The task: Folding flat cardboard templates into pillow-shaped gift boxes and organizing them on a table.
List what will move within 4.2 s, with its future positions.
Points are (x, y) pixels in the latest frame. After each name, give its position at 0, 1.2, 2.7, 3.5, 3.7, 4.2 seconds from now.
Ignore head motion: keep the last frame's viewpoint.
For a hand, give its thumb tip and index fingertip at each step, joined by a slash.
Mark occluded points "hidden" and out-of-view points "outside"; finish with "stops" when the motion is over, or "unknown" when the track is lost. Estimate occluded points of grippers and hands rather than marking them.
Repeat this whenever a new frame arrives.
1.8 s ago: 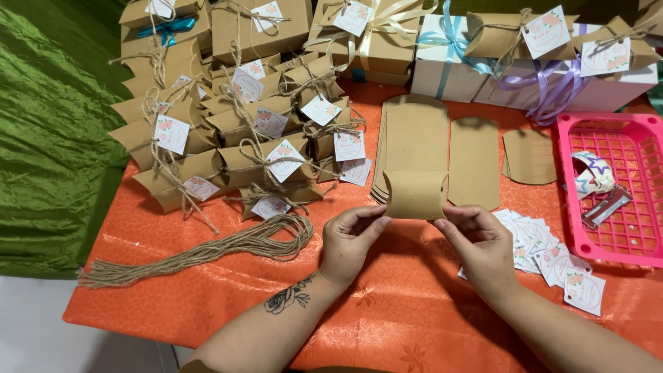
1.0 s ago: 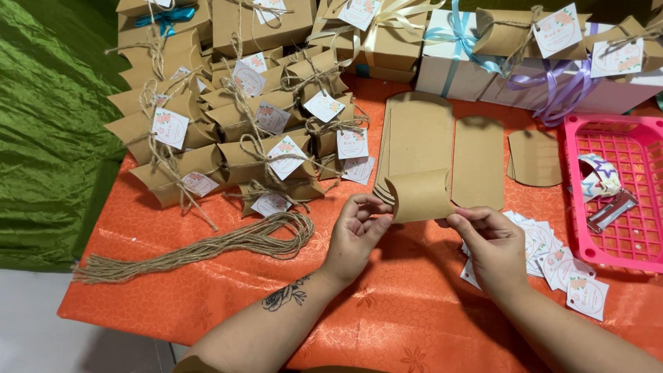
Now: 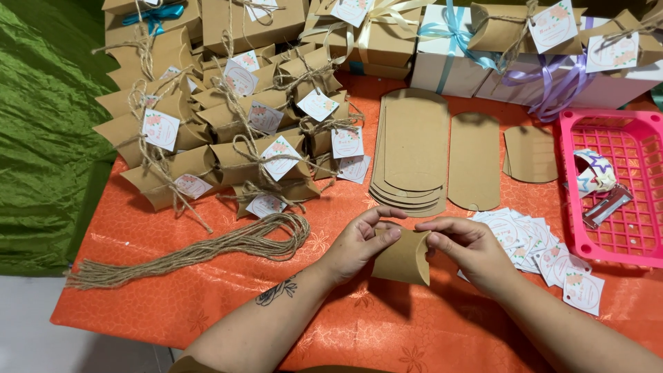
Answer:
small kraft pillow box: (402, 256) (420, 235) (395, 224) (397, 233) (397, 242) (411, 250)
left hand: (399, 232)/(405, 214) (385, 217)/(390, 209) (375, 208)/(408, 210) (403, 242)/(400, 215) (402, 242)/(406, 220) (416, 273)/(414, 261)
right hand: (430, 236)/(420, 226) (449, 215)/(437, 206) (405, 274)/(418, 208) (405, 273)/(412, 211) (403, 273)/(412, 217) (406, 273)/(412, 226)

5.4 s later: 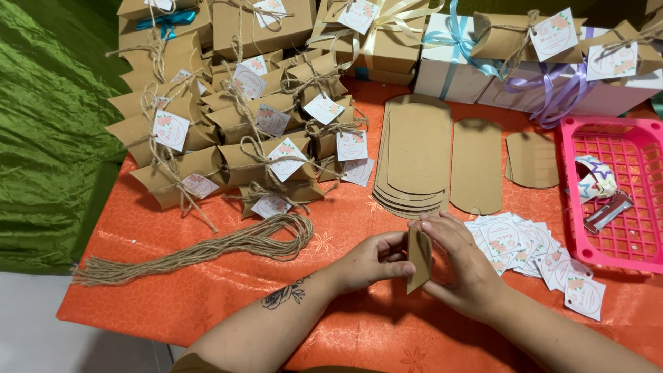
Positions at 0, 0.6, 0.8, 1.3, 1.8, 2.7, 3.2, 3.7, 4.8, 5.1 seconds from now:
left hand: (412, 269)/(428, 242) (417, 273)/(429, 247) (412, 262)/(428, 242) (397, 240)/(408, 230) (399, 261)/(413, 231) (403, 256)/(423, 232) (408, 265)/(427, 238) (415, 277)/(427, 247) (411, 258)/(420, 228) (410, 250)/(409, 223)

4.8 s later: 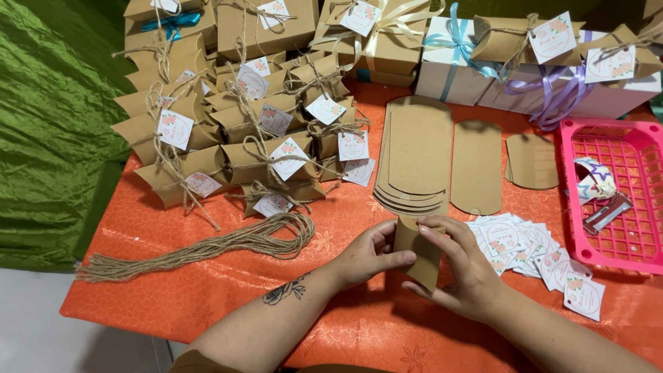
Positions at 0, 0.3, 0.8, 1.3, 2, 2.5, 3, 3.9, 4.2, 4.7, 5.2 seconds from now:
small kraft pillow box: (418, 252) (414, 245) (397, 253) (389, 249) stops
single strand of jute twine: hidden hidden hidden hidden hidden (313, 212) (458, 163) (423, 235) (396, 221) stops
left hand: (412, 256)/(421, 226) (411, 248)/(410, 221) (404, 229)/(396, 211) (342, 249)/(356, 224) (291, 235)/(291, 229) (269, 264)/(274, 232) (300, 282)/(309, 265) (375, 268)/(389, 230) (348, 231)/(355, 215) (348, 228)/(352, 223) (359, 238)/(361, 218)
right hand: (406, 284)/(423, 230) (407, 283)/(413, 230) (408, 273)/(406, 237) (410, 271)/(408, 244) (304, 249)/(307, 236) (317, 213)/(316, 219) (481, 178)/(471, 182) (464, 242)/(461, 251) (433, 238)/(429, 220) (429, 222)/(425, 215) (422, 224)/(423, 220)

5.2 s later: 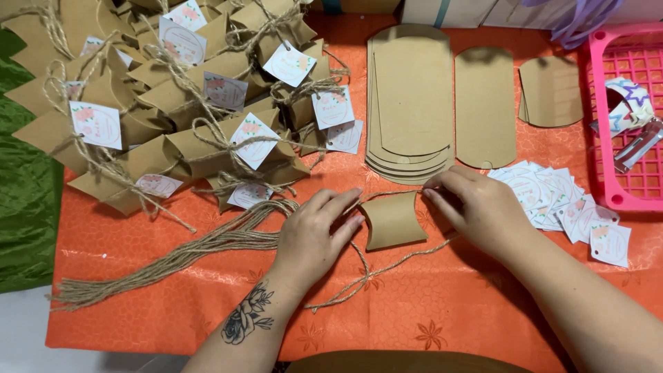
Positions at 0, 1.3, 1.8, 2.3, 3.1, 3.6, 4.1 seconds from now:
single strand of jute twine: (394, 193) (426, 213) (426, 215) (395, 260) (391, 263) (396, 262) (396, 263)
left hand: (359, 220)/(358, 196) (382, 269)/(362, 218) (383, 252)/(360, 213) (384, 256)/(369, 217) (382, 243)/(365, 224) stops
right hand: (429, 192)/(429, 186) (430, 242)/(438, 218) (423, 241)/(437, 220) (417, 246)/(403, 185) (413, 242)/(423, 187) (418, 235)/(445, 202) (415, 231)/(440, 220)

